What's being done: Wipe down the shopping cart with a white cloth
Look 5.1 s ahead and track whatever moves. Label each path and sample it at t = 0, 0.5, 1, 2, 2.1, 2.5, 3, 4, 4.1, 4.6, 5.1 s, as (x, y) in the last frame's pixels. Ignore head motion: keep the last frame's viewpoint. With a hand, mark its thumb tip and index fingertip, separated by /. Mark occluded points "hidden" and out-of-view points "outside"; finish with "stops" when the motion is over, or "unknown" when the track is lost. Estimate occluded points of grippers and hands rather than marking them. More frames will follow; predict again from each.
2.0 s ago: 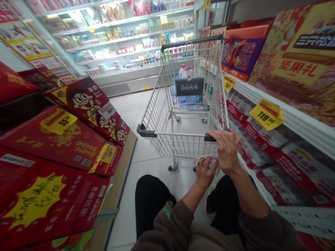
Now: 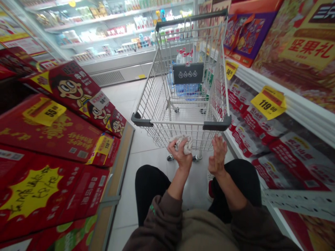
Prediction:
crumpled white cloth: (183, 144) (182, 144) (180, 144) (179, 145) (179, 145) (167, 144) (176, 145) (176, 145) (168, 144) (166, 144) (176, 146)
left hand: (188, 145)/(188, 142) (185, 144)/(185, 140) (183, 144)/(184, 139) (181, 144)/(182, 139) (181, 145)/(182, 139) (171, 141)/(166, 138) (177, 144)/(176, 139) (176, 144)/(175, 139) (171, 142)/(168, 138) (170, 142)/(166, 139) (176, 145)/(175, 140)
right hand: (211, 157)/(213, 141) (202, 152)/(204, 137) (203, 141)/(202, 127) (204, 139)/(203, 134) (204, 139)/(203, 134) (204, 139)/(202, 136) (204, 139)/(203, 137) stops

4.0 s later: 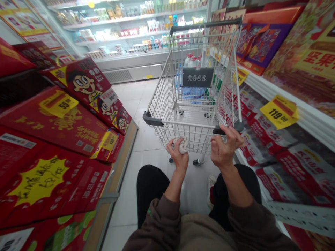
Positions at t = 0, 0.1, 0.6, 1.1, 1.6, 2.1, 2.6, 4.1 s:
crumpled white cloth: (183, 146) (175, 144) (173, 144) (182, 147) (178, 145) (174, 144) (172, 144) (165, 141)
left hand: (183, 145)/(182, 140) (178, 143)/(175, 139) (176, 143)/(173, 139) (182, 146)/(183, 141) (179, 145)/(178, 140) (175, 144)/(173, 139) (173, 143)/(171, 139) (168, 140)/(166, 136)
right hand: (213, 142)/(211, 141) (213, 142)/(211, 142) (213, 142)/(211, 142) (212, 141)/(211, 142) (209, 141)/(211, 143) (208, 141)/(210, 142) (207, 141)/(211, 142) (223, 139)/(225, 135)

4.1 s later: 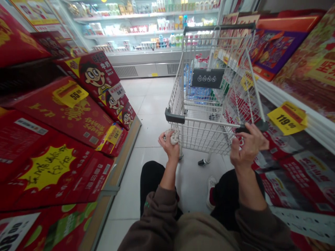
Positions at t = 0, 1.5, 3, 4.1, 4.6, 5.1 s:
crumpled white cloth: (173, 138) (168, 139) hidden (184, 150) (183, 144) (184, 143)
left hand: (176, 137)/(174, 133) (172, 140)/(168, 137) unknown
right hand: (234, 139)/(235, 135) (205, 133)/(200, 121) (205, 134)/(204, 122) (202, 136)/(199, 118) (201, 137)/(197, 118) (200, 137)/(196, 118)

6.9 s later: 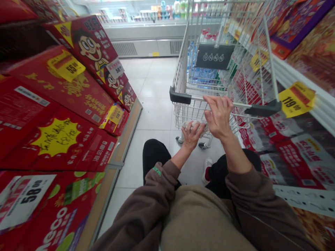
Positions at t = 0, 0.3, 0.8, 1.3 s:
right hand: (206, 113)/(202, 96) (212, 110)/(201, 97) (223, 108)/(214, 97) (234, 107)/(222, 97)

